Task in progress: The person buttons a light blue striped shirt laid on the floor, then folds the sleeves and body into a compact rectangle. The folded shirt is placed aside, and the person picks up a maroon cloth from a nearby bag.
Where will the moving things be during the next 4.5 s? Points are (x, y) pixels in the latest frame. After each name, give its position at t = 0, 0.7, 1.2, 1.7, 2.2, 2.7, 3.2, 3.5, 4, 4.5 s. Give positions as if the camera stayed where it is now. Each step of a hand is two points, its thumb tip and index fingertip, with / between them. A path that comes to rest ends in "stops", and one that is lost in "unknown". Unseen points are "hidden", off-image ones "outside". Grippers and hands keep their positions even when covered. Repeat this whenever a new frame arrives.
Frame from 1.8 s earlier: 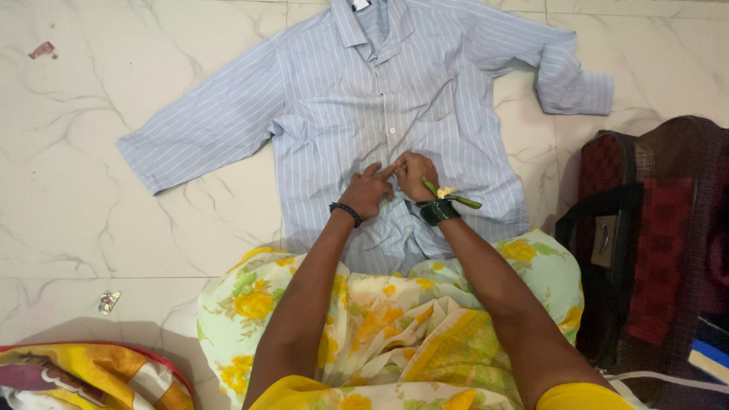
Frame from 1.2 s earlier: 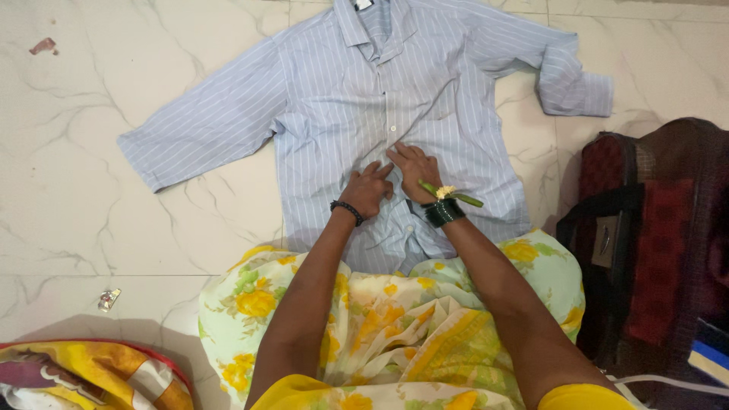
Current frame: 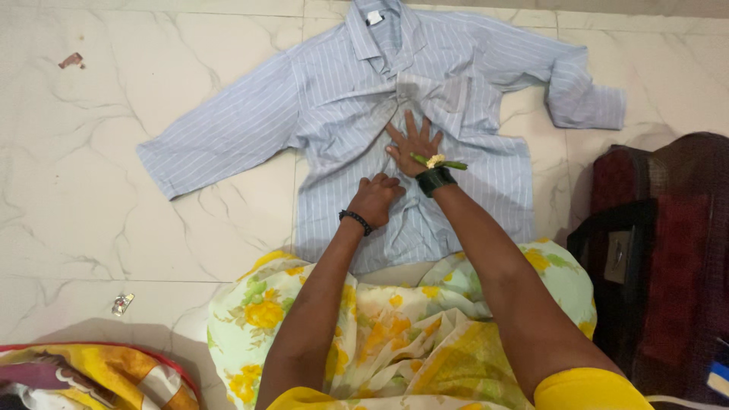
left hand: (382, 207)/(402, 194) (390, 214)/(402, 212) (375, 208)/(399, 198) (384, 208)/(401, 205) (375, 213)/(387, 209) (375, 214)/(388, 211) (373, 214)/(392, 208) (381, 217)/(406, 205) (383, 220)/(404, 211) (389, 221)/(418, 204)
right hand: (386, 151)/(387, 123) (428, 216)/(432, 188) (406, 210)/(415, 198) (423, 200)/(433, 188) (411, 208)/(419, 193) (397, 219)/(402, 213) (407, 235)/(404, 227) (423, 202)/(431, 186) (447, 186)/(449, 187) (413, 180)/(424, 167)

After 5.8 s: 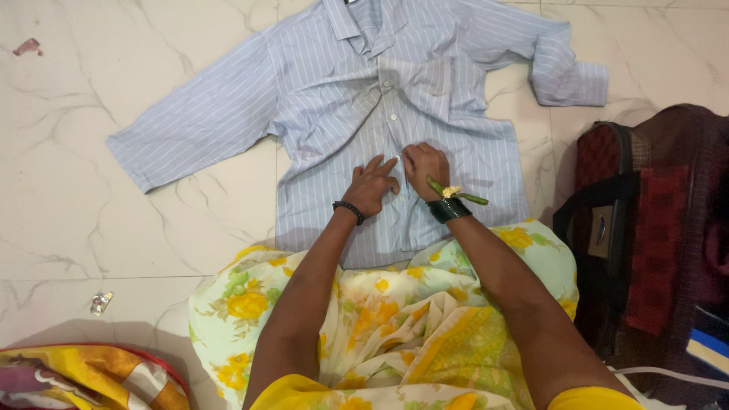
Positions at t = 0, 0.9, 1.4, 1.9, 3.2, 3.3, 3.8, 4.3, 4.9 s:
left hand: (372, 198)/(392, 195) (372, 197)/(393, 194) (374, 197)/(392, 196) (372, 198)/(392, 195) (373, 196)/(388, 193) (373, 196)/(389, 193) (372, 197)/(388, 193) (372, 197)/(387, 193) (378, 220)/(390, 217)
right hand: (404, 156)/(406, 154) (401, 158)/(403, 158) (401, 157)/(403, 155) (398, 157)/(401, 156) (404, 160)/(399, 155) (403, 161)/(399, 156) (401, 161)/(402, 157) (410, 162)/(408, 156) (411, 199)/(412, 190)

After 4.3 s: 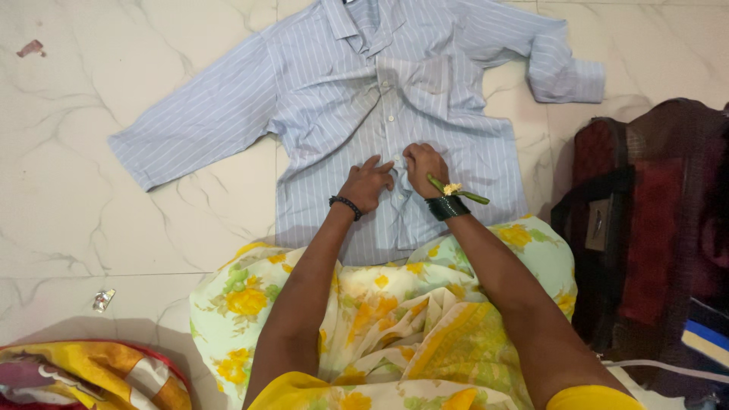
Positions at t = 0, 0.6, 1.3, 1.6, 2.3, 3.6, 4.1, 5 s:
left hand: (372, 194)/(386, 190) (378, 217)/(390, 214) (381, 232)/(397, 228) stops
right hand: (409, 158)/(407, 153) (410, 196)/(411, 187) (400, 190)/(401, 182) (403, 194)/(402, 189) (401, 195)/(402, 192) stops

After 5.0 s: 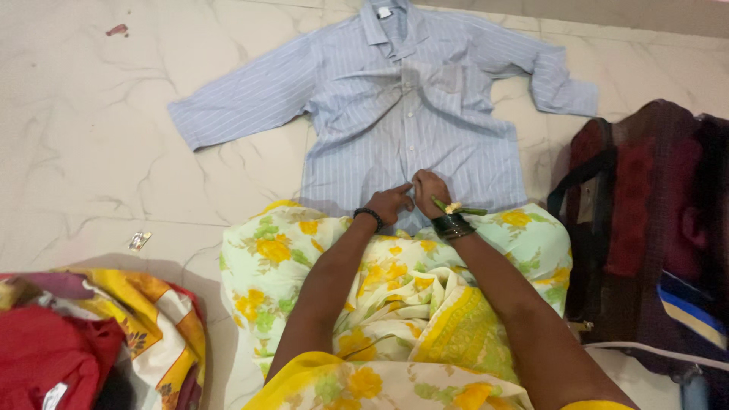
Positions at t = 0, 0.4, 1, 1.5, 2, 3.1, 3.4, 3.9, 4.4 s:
right hand: (416, 183)/(417, 181) (414, 185)/(416, 180) (412, 185)/(417, 181) (411, 186)/(416, 184) (414, 204)/(412, 190) (416, 186)/(416, 181) (414, 182)/(416, 181) (412, 188)/(416, 183) (415, 188)/(418, 182)

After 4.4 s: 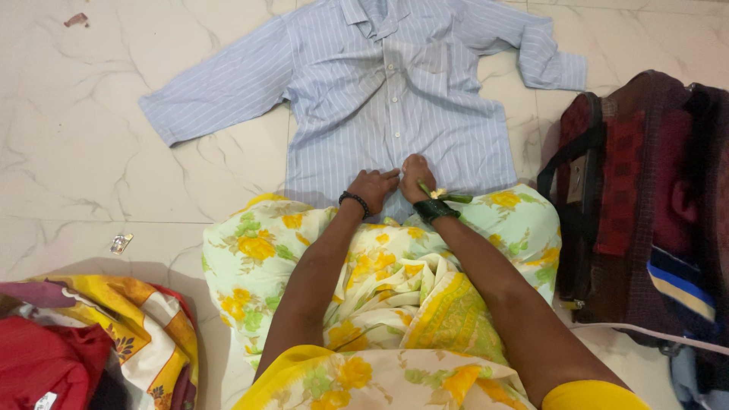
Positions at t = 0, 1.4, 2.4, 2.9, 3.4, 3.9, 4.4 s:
light blue striped shirt: (395, 108) (389, 93) (388, 87) (404, 94) (394, 98) (405, 104) (405, 105)
left hand: (381, 197)/(393, 190) (367, 163)/(382, 160) (366, 181)/(377, 176) (322, 178)/(335, 176) (329, 193)/(336, 194) (357, 211)/(363, 200) (353, 213)/(354, 195)
right hand: (405, 175)/(408, 169) (377, 162)/(379, 130) (490, 146)/(513, 130) (492, 156)/(493, 143) (488, 160)/(513, 140) (486, 167)/(510, 152) (475, 184)/(476, 166)

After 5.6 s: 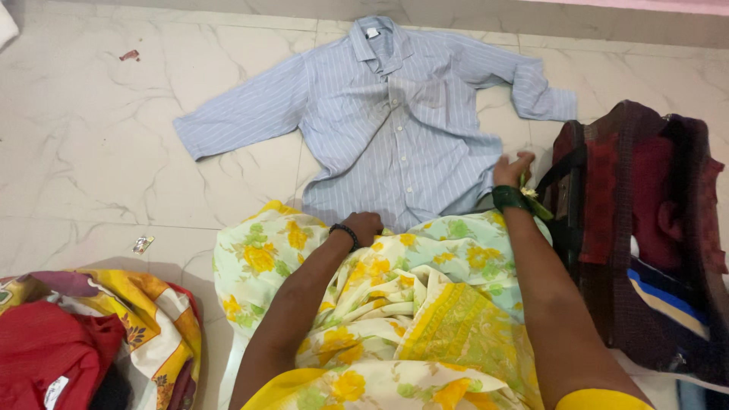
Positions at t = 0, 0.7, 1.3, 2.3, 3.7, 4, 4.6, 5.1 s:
light blue striped shirt: (398, 134) (400, 135) (400, 131) (368, 148) (367, 145) (400, 150) (386, 135) (389, 138)
left hand: (373, 238)/(377, 235) (367, 235)/(373, 235) (382, 247)/(375, 242) (353, 204)/(366, 201) (368, 223)/(380, 217) (368, 219)/(384, 214) (364, 166)/(381, 143) (374, 177)/(386, 160)
right hand: (492, 152)/(516, 152) (477, 151)/(484, 147) (517, 156)/(515, 157) (437, 179)/(432, 152) (451, 179)/(451, 171) (488, 155)/(494, 146) (296, 146)/(308, 122) (331, 167)/(332, 151)

